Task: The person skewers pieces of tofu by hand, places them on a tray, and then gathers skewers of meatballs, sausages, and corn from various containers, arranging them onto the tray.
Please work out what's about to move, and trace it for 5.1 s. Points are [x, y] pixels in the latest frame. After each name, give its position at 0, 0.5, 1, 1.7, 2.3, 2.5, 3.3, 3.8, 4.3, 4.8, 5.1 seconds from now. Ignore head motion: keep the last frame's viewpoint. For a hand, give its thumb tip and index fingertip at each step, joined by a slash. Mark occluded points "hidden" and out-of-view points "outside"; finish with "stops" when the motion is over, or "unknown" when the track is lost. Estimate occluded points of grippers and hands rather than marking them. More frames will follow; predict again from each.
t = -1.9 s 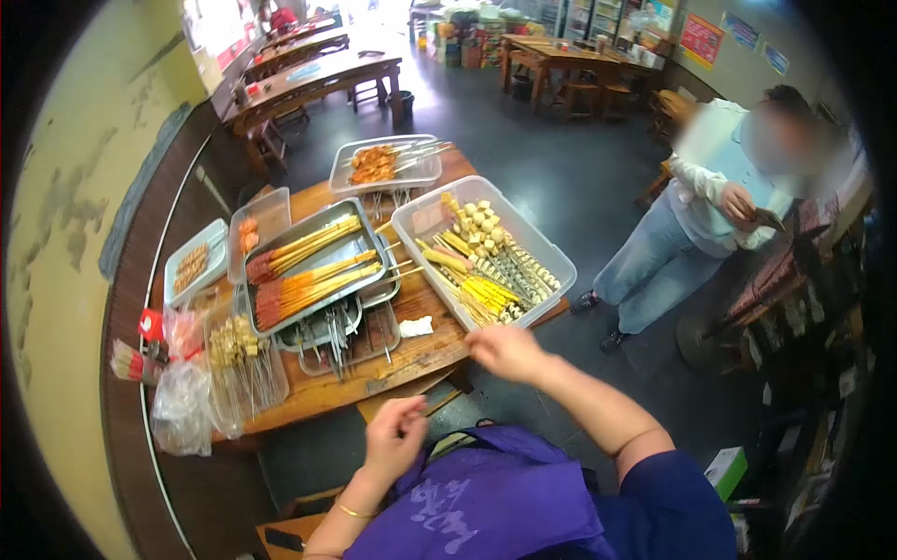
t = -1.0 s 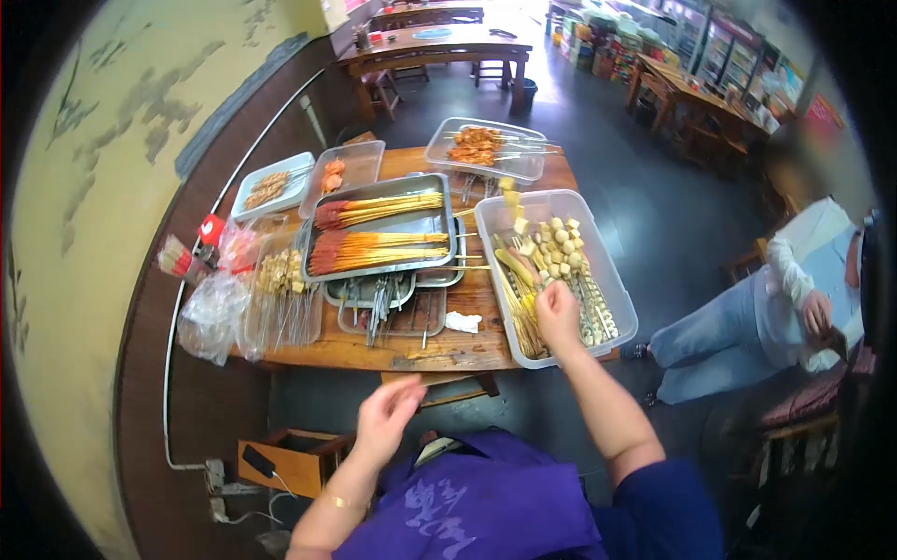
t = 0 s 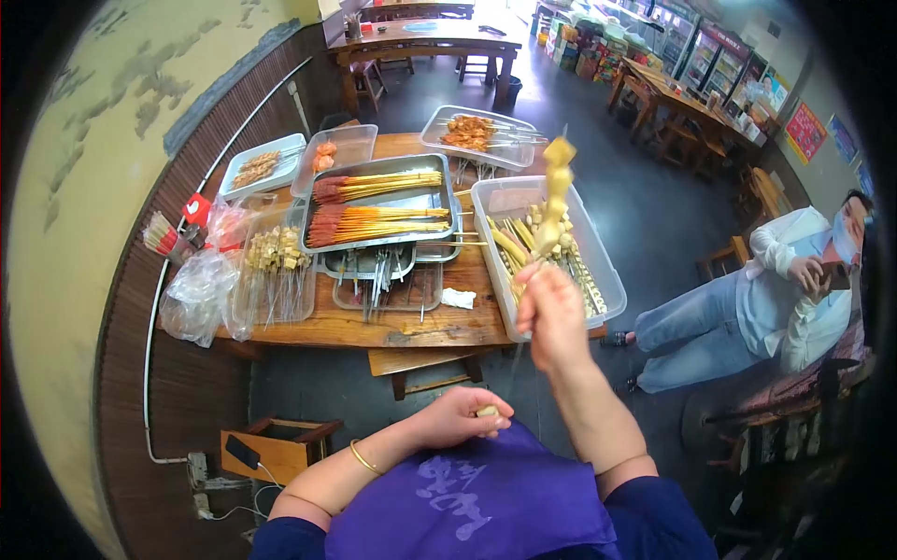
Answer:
metal skewer of tofu cubes: [554, 203] [390, 312] [389, 319] [389, 319] [392, 316] [394, 317] [394, 333] [399, 327] [392, 341] [392, 353] [398, 347]
left hand: [502, 422]/[508, 418] [391, 309]/[413, 295] [404, 313]/[414, 313] [407, 316]/[418, 317] [410, 318]/[422, 315] [420, 329]/[432, 327] [394, 319]/[416, 316] [421, 328]/[439, 348] [362, 292]/[381, 307] [371, 303]/[384, 323] [394, 313]/[405, 334]
right hand: [535, 272]/[517, 280] [450, 364]/[435, 380] [458, 394]/[442, 387] [459, 393]/[442, 385] [461, 393]/[444, 386] [463, 394]/[445, 389] [460, 403]/[441, 396] [460, 401]/[445, 395] [453, 403]/[439, 396] stops

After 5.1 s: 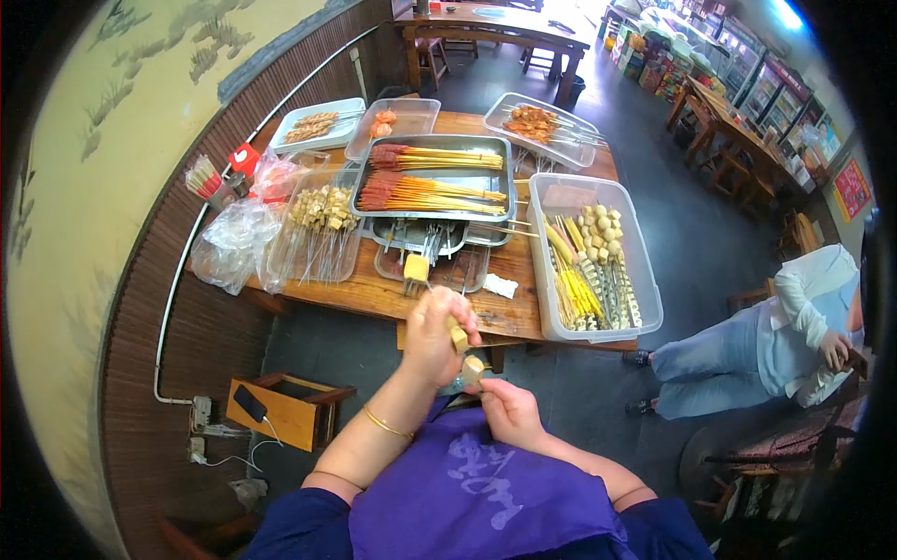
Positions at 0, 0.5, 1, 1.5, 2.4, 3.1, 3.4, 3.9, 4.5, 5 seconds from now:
metal skewer of tofu cubes: [450, 322] [438, 333] [441, 345] [443, 350] [464, 337] [448, 348] [449, 344] [442, 346] [448, 327] [448, 317]
single tofu cube: hidden [406, 284] [410, 297] [411, 305] [394, 265] [388, 274] [383, 270] [372, 271] [413, 281] [415, 270]
left hand: [447, 288]/[454, 310] [387, 254]/[410, 277] [396, 266]/[411, 293] [411, 277]/[423, 305] [387, 262]/[394, 249] [372, 264]/[394, 254] [365, 266]/[382, 261] [359, 265]/[373, 262] [406, 279]/[420, 276] [422, 288]/[440, 270]
right hand: [485, 395]/[473, 385] [478, 398]/[463, 392] [480, 403]/[465, 394] [483, 408]/[467, 405] [504, 396]/[488, 394] [492, 405]/[480, 400] [496, 400]/[483, 396] [495, 400]/[482, 394] [494, 393]/[479, 390] [494, 383]/[475, 386]

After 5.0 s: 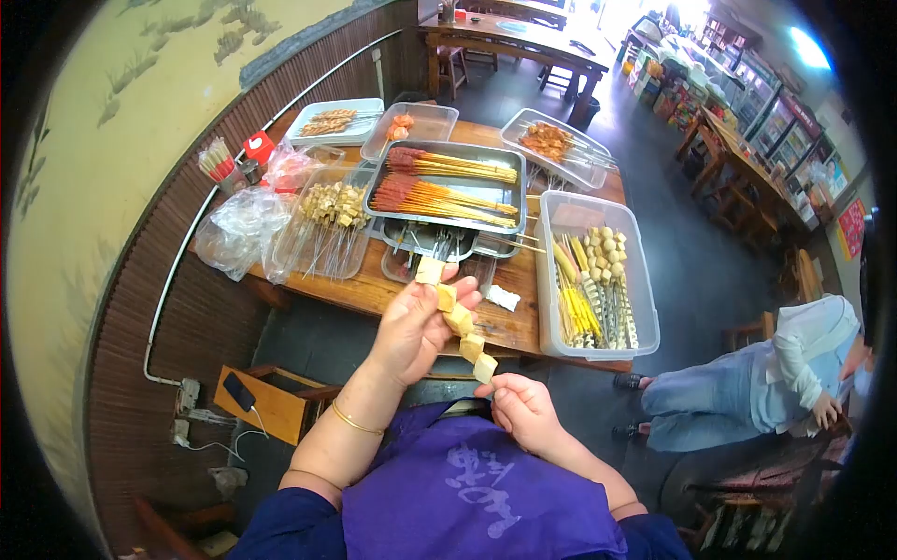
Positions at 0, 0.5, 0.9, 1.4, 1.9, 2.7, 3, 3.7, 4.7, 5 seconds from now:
metal skewer of tofu cubes: [458, 321] [466, 311] [486, 308] [630, 258] [602, 264] hidden hidden hidden hidden hidden
single tofu cube: [430, 272] [444, 261] [465, 260] [626, 231] hidden hidden hidden hidden hidden hidden
white tray of orange-striped skewers: [334, 122] [334, 122] [334, 122] [334, 122] [334, 122] [334, 122] [334, 122] [336, 118] [342, 111] [410, 140]
left hand: [437, 289]/[455, 274] [478, 325]/[485, 315] [479, 328]/[481, 305] [408, 353]/[414, 336] [387, 389]/[393, 371] [274, 221]/[282, 214] [294, 142]/[298, 141] [338, 126]/[333, 133] [301, 108]/[312, 103] [352, 126]/[363, 118]
right hand: [496, 390]/[477, 391] [502, 380]/[489, 374] [520, 378]/[513, 370] [635, 299]/[632, 296] [594, 302]/[596, 302] [578, 248]/[574, 246] [483, 195]/[484, 196] [444, 251]/[446, 252] [415, 196]/[421, 189] [440, 157]/[456, 160]

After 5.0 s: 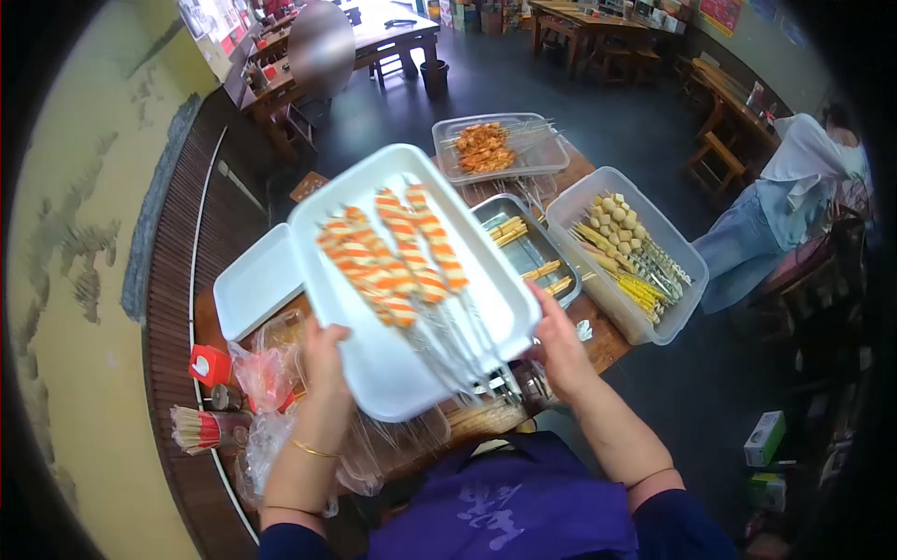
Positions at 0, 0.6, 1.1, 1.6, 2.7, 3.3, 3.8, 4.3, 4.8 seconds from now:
white tray of orange-striped skewers: [412, 280] [506, 264] [503, 266] [510, 267] stops
left hand: [347, 330]/[341, 302] [462, 314]/[459, 285] [434, 340]/[427, 315] [332, 394]/[325, 381] [426, 412]/[415, 400] [432, 435]/[421, 423] [426, 449]/[416, 437] [418, 451]/[409, 439] [425, 444]/[415, 432]
right hand: [539, 317]/[525, 289] [587, 288]/[581, 272] [606, 270]/[587, 265] [619, 320]/[617, 313] [652, 270]/[656, 263] [646, 266]/[649, 259] [639, 268]/[644, 262] [637, 269]/[643, 265] [635, 275]/[642, 272]

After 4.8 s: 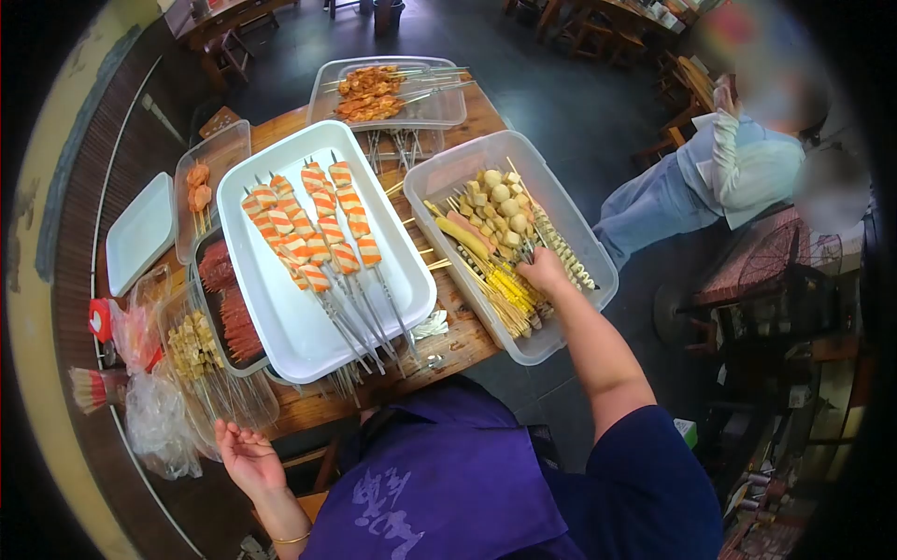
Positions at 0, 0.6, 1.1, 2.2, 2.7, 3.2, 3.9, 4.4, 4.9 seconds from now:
bunch of meatball, tofu and sausage skewers: [495, 213] [488, 217] [484, 217] [594, 149] [605, 223] [253, 316] [131, 229] [155, 308] [529, 380]
plain white plastic tray: [140, 234] [140, 234] [140, 234] [140, 234] [140, 234] [140, 233] [145, 235] [121, 245] [115, 200]
left hand: [226, 432]/[218, 418] [228, 431]/[221, 416] [230, 425]/[224, 411] [196, 401]/[188, 386] [92, 345]/[93, 333] [100, 280]/[96, 276] [101, 286]/[99, 286] [79, 288]/[82, 283] [57, 296]/[67, 275]
right hand: [519, 268]/[530, 265] [503, 274]/[514, 271] [495, 283]/[509, 276] [577, 240]/[575, 245] [567, 338]/[565, 333] [408, 426]/[414, 430] [285, 373]/[290, 378] [326, 424]/[328, 427] [490, 444]/[485, 438]

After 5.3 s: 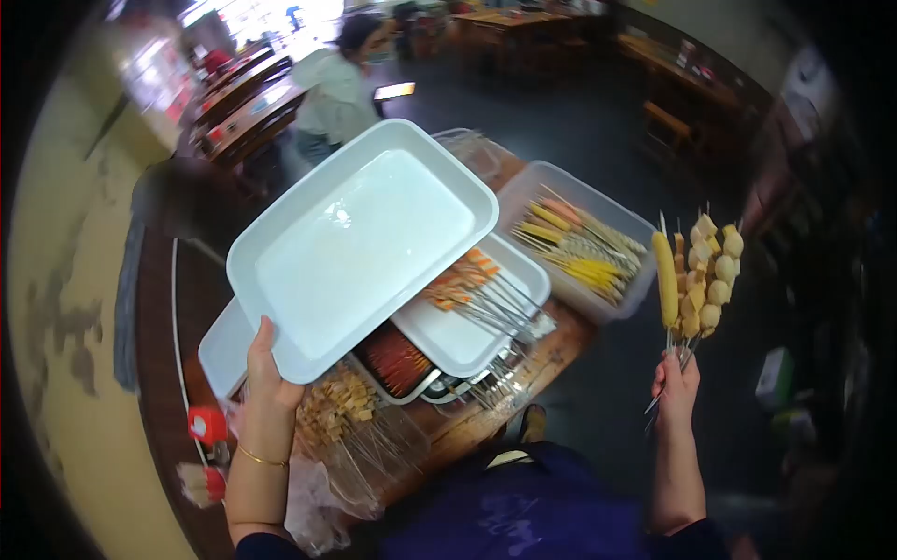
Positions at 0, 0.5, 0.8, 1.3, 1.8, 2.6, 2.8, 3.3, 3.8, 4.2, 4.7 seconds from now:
bunch of meatball, tofu and sausage skewers: [697, 280] [787, 372] [800, 467] hidden hidden hidden hidden hidden hidden [766, 531] [749, 474]
plain white plastic tray: [359, 248] [520, 244] [628, 256] [735, 254] [815, 331] [800, 488] [793, 506] hidden [758, 549] [738, 516] [723, 458]
left hand: [264, 318]/[287, 303] [453, 358]/[480, 329] [616, 402]/[626, 381] [755, 257]/[753, 266] [839, 307]/[833, 318] unknown
right hand: [668, 348]/[663, 352] [753, 430]/[748, 430] [760, 500]/[758, 500] [770, 523]/[767, 523] [777, 525]/[773, 525] [756, 554]/[752, 554] [760, 549]/[757, 548] unknown

